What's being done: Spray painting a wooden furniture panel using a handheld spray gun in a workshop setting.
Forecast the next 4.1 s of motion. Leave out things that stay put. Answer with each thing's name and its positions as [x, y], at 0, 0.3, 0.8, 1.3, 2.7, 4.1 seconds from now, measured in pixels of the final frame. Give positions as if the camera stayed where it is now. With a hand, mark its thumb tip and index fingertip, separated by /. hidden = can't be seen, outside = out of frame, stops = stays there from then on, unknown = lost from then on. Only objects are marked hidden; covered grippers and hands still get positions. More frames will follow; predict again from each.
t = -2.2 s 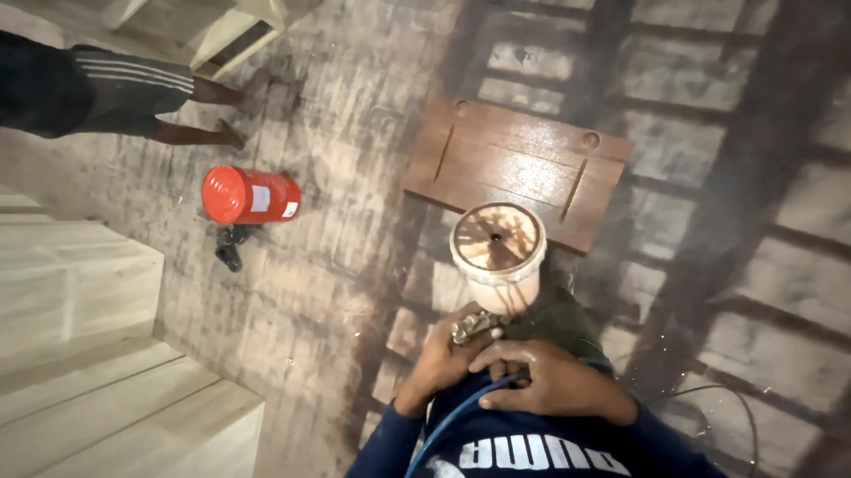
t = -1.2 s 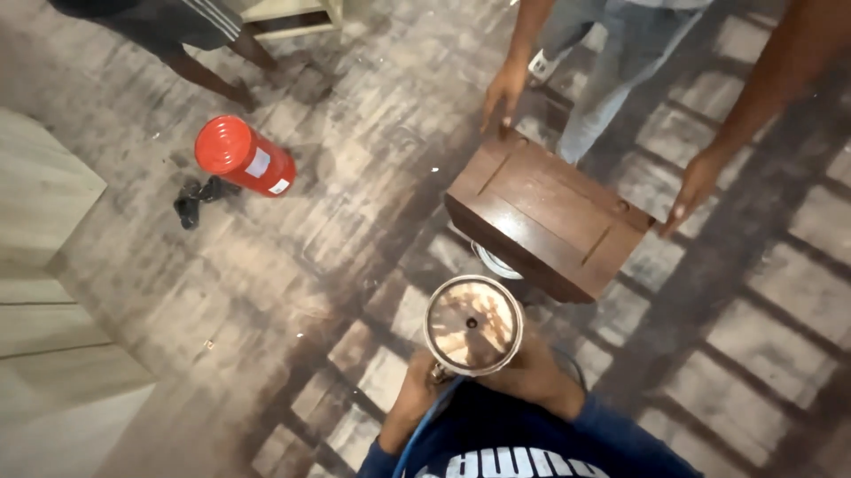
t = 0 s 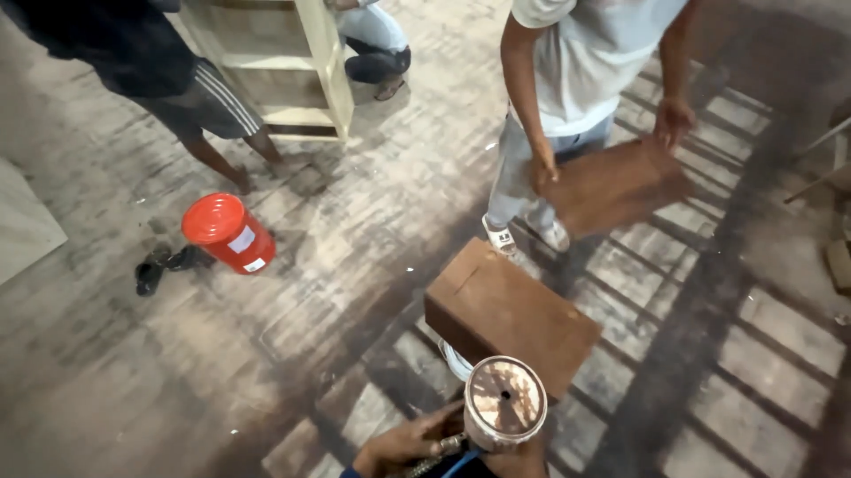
spray gun with white paint cup: [501, 416] [501, 413] [414, 380] [427, 373] [358, 345] [385, 279]
blue air hose: outside [454, 468] [458, 452] [459, 458] [460, 469] [419, 477]
left hand: [434, 444]/[466, 392] [476, 465]/[484, 424] [424, 428]/[419, 408] [434, 430]/[427, 401] [379, 397]/[375, 381] [391, 340]/[386, 347]

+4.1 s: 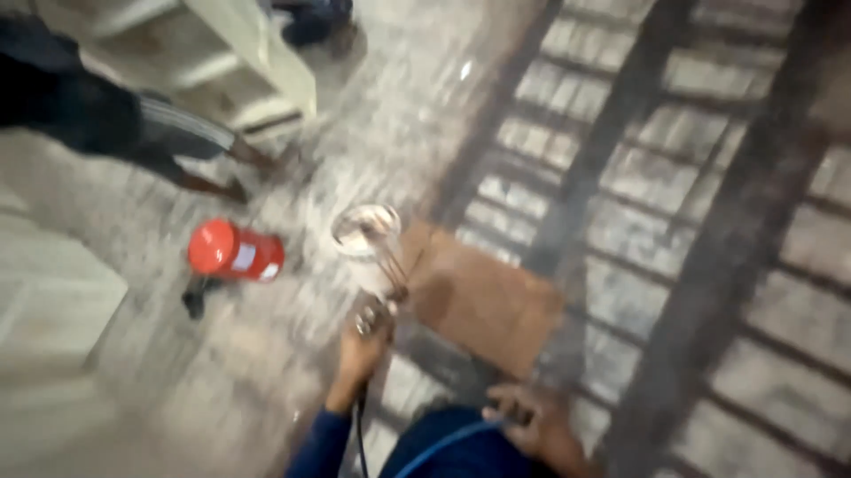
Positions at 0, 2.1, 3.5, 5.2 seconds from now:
spray gun with white paint cup: [372, 259] [367, 284] [438, 313] [429, 333]
blue air hose: [443, 442] [490, 458] hidden hidden
left hand: [391, 318]/[389, 325] [384, 325]/[373, 316] [440, 364]/[441, 356] [424, 393]/[415, 379]
right hand: [488, 419]/[494, 395] [505, 448]/[510, 426] unknown

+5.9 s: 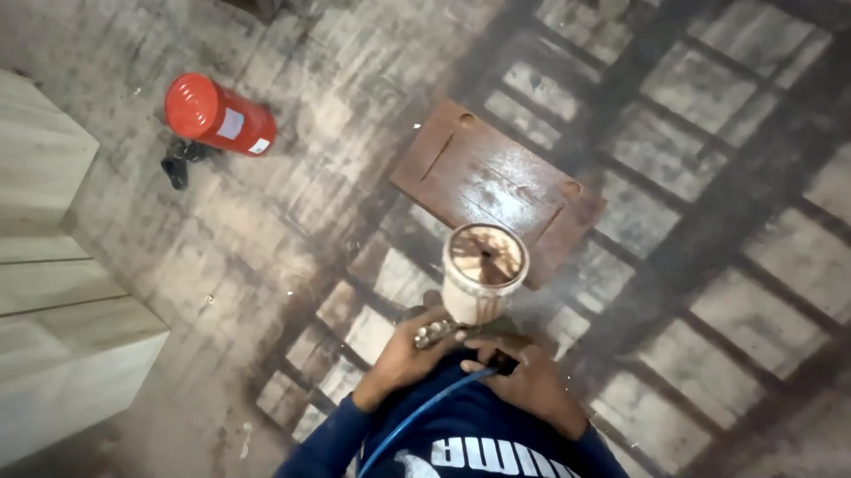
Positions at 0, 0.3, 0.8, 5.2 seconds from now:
spray gun with white paint cup: [476, 283] [415, 247] [332, 213] hidden
left hand: [455, 332]/[457, 310] [414, 305]/[407, 286] [348, 271]/[337, 255] unknown

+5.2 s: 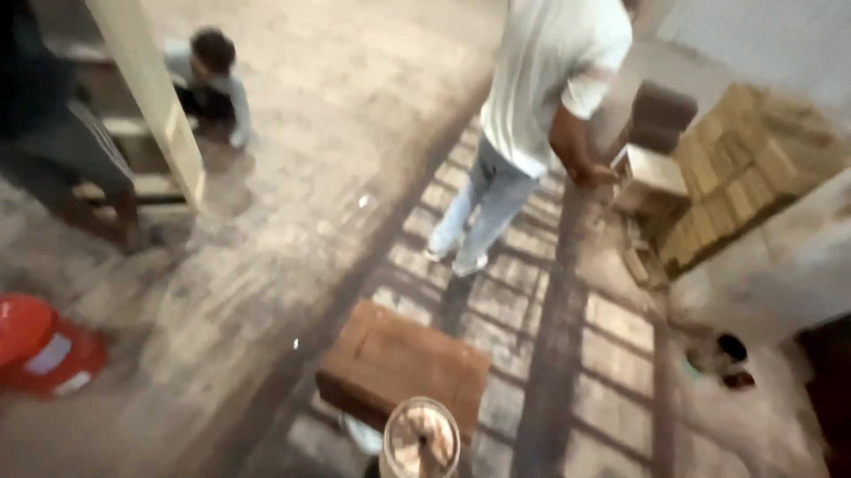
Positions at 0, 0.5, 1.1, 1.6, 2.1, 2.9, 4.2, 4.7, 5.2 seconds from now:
spray gun with white paint cup: hidden outside [232, 465] outside [298, 437] [288, 393] [310, 421] [286, 415] [373, 457]

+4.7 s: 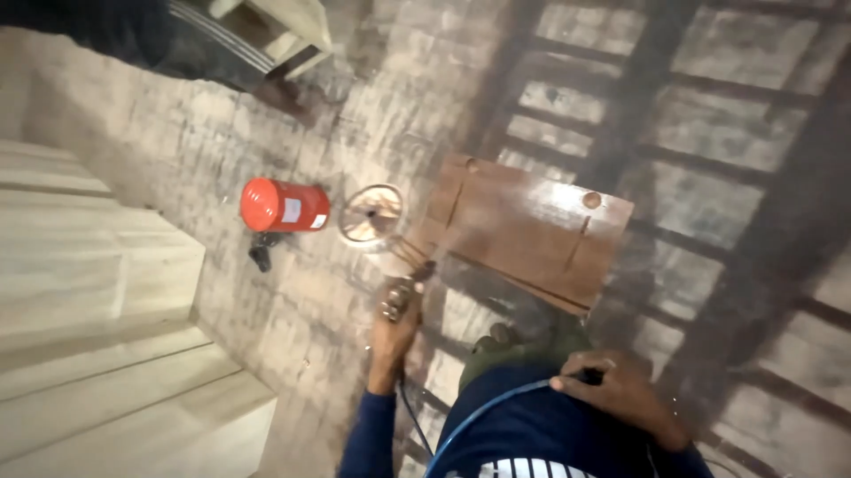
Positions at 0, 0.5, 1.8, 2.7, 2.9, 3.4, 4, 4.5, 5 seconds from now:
spray gun with white paint cup: [388, 240] [478, 271] [349, 266] [354, 256] [396, 266] [478, 302] [368, 300] [389, 302] [389, 302]
blue air hose: [481, 409] [480, 414] [477, 419] [471, 427] [478, 424] [482, 415] [479, 408] [477, 408] [472, 415]
left hand: [419, 295]/[413, 285] [487, 325]/[483, 320] [389, 308]/[386, 301] [379, 308]/[370, 293] [407, 320]/[398, 304] [489, 363]/[488, 356] [417, 344]/[422, 342] [435, 342]/[443, 342] [438, 343]/[444, 345]
right hand: [555, 386]/[562, 383] [550, 392]/[559, 389] [542, 392]/[547, 387] [536, 407]/[540, 393] [538, 407]/[539, 394] [537, 405]/[538, 391] [537, 366]/[544, 355] [537, 365]/[545, 356] [546, 366]/[548, 354]

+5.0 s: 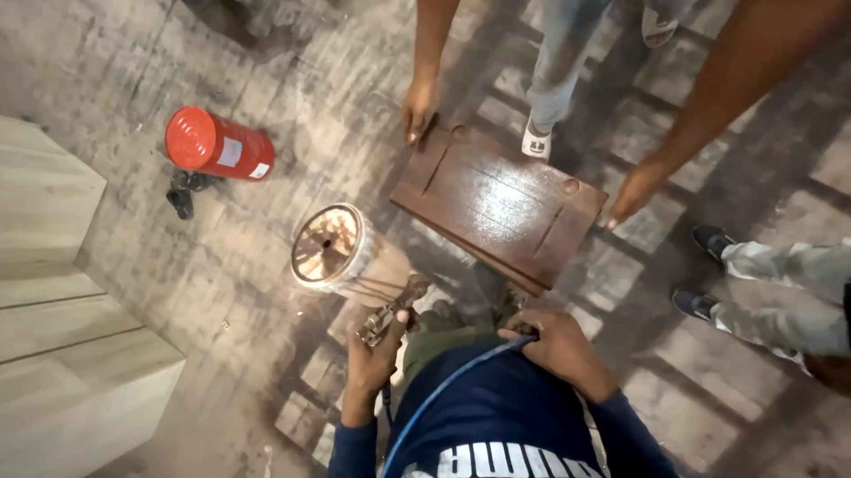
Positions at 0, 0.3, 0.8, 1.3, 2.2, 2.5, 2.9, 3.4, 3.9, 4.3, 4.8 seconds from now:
spray gun with white paint cup: [356, 267] [354, 265] [349, 242] [472, 217] [474, 192] [474, 195] [390, 187] [410, 206] [453, 247] [376, 207] [457, 252]
left hand: [405, 313]/[410, 315] [404, 311]/[410, 317] [388, 291]/[386, 287] [468, 281]/[465, 270] [468, 252]/[461, 240] [474, 261]/[468, 249] [402, 251]/[399, 235] [423, 266]/[419, 259] [449, 298]/[444, 290] [391, 265]/[383, 256] [456, 308]/[456, 299]
right hand: [510, 340]/[512, 329] [512, 342]/[511, 330] [502, 345]/[509, 338] [503, 354]/[512, 347] [504, 348]/[513, 347] [506, 350]/[515, 346] [502, 354]/[512, 350] stops

